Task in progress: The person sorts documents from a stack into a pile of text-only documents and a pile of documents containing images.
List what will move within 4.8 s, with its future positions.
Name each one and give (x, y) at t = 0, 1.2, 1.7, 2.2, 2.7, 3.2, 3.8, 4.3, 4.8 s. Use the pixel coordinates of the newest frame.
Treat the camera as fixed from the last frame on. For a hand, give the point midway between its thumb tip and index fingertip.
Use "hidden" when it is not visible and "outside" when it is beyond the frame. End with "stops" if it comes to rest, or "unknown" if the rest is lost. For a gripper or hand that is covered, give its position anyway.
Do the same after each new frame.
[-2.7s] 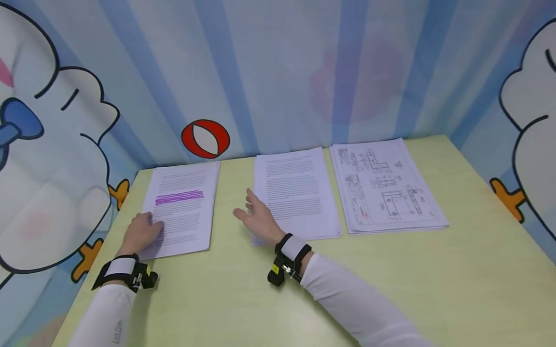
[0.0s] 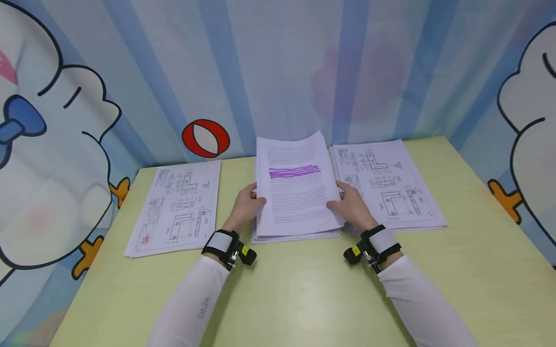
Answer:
text sheet with purple highlight: (296, 186) (287, 194) stops
technical drawing sheet with red stamp: (178, 207) (178, 207) (178, 207) (178, 207) (180, 202) (183, 203) (189, 204) (201, 202) (233, 168)
left hand: (262, 188) (245, 198) (197, 188) (165, 208) (165, 215) (167, 216) (174, 215) (189, 210) (207, 188)
right hand: (326, 190) (307, 195) (268, 185) (228, 206) (222, 204) (224, 205) (226, 205) (234, 205) (268, 177)

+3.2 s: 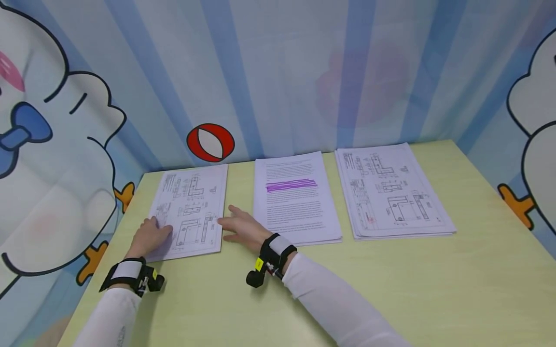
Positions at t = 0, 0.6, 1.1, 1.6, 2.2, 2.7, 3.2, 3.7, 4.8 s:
technical drawing sheet with red stamp: (189, 210) (196, 211) (209, 208) (242, 172) (314, 153) (373, 166) (390, 185) (389, 189) (388, 191)
left hand: (171, 221) (178, 220) (193, 214) (211, 192) (275, 178) (327, 189) (346, 206) (346, 213) (274, 185)
right hand: (228, 210) (230, 210) (238, 209) (272, 181) (344, 166) (402, 174) (417, 187) (416, 194) (377, 172)

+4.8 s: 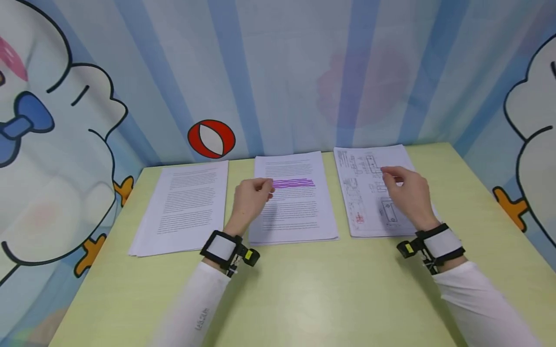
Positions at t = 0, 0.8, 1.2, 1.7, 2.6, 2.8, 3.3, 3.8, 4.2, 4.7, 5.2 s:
plain text sheet: (185, 206) (185, 206) (185, 206) (190, 205) (203, 209) (205, 207) (223, 178) (270, 172) (291, 190) (293, 196) (292, 197)
left hand: (274, 182) (192, 188) (173, 205) (172, 212) (182, 212) (184, 211) (195, 188) (236, 181) (256, 193) (258, 205) (254, 206)
right hand: (376, 172) (289, 178) (255, 189) (232, 204) (231, 211) (233, 209) (253, 190) (302, 178) (323, 187) (324, 195) (316, 196)

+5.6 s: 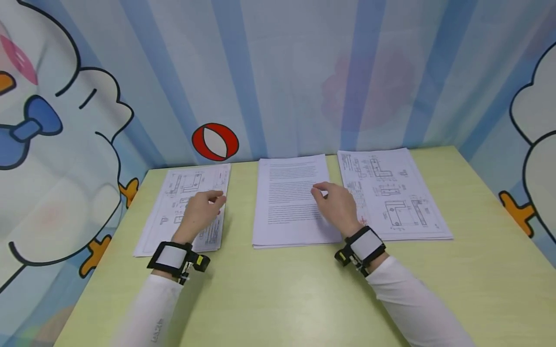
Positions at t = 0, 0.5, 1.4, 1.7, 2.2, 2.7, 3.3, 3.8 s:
technical drawing sheet without stamp: (185, 205) (185, 205) (189, 208) (191, 206) (196, 207) (203, 208) (202, 201) (198, 196)
left hand: (228, 195) (181, 207) (180, 215) (179, 214) (178, 214) (186, 214) (173, 209) (179, 201)
right hand: (310, 187) (271, 188) (229, 211) (227, 210) (233, 207) (233, 212) (237, 211) (236, 206)

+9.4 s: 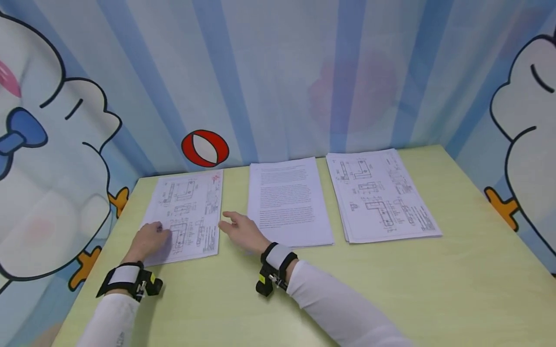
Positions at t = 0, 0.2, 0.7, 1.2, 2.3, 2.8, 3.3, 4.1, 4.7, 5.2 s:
technical drawing sheet with red stamp: (182, 215) (187, 215) (189, 216) (192, 216) (238, 171) (293, 158) (356, 165) (376, 193) stops
left hand: (174, 224) (175, 223) (171, 221) (177, 219) (214, 188) (267, 177) (318, 191) (341, 209) (324, 206) (244, 193)
right hand: (226, 212) (225, 211) (229, 210) (222, 224) (271, 189) (327, 170) (380, 179) (406, 193) (393, 183) (331, 178)

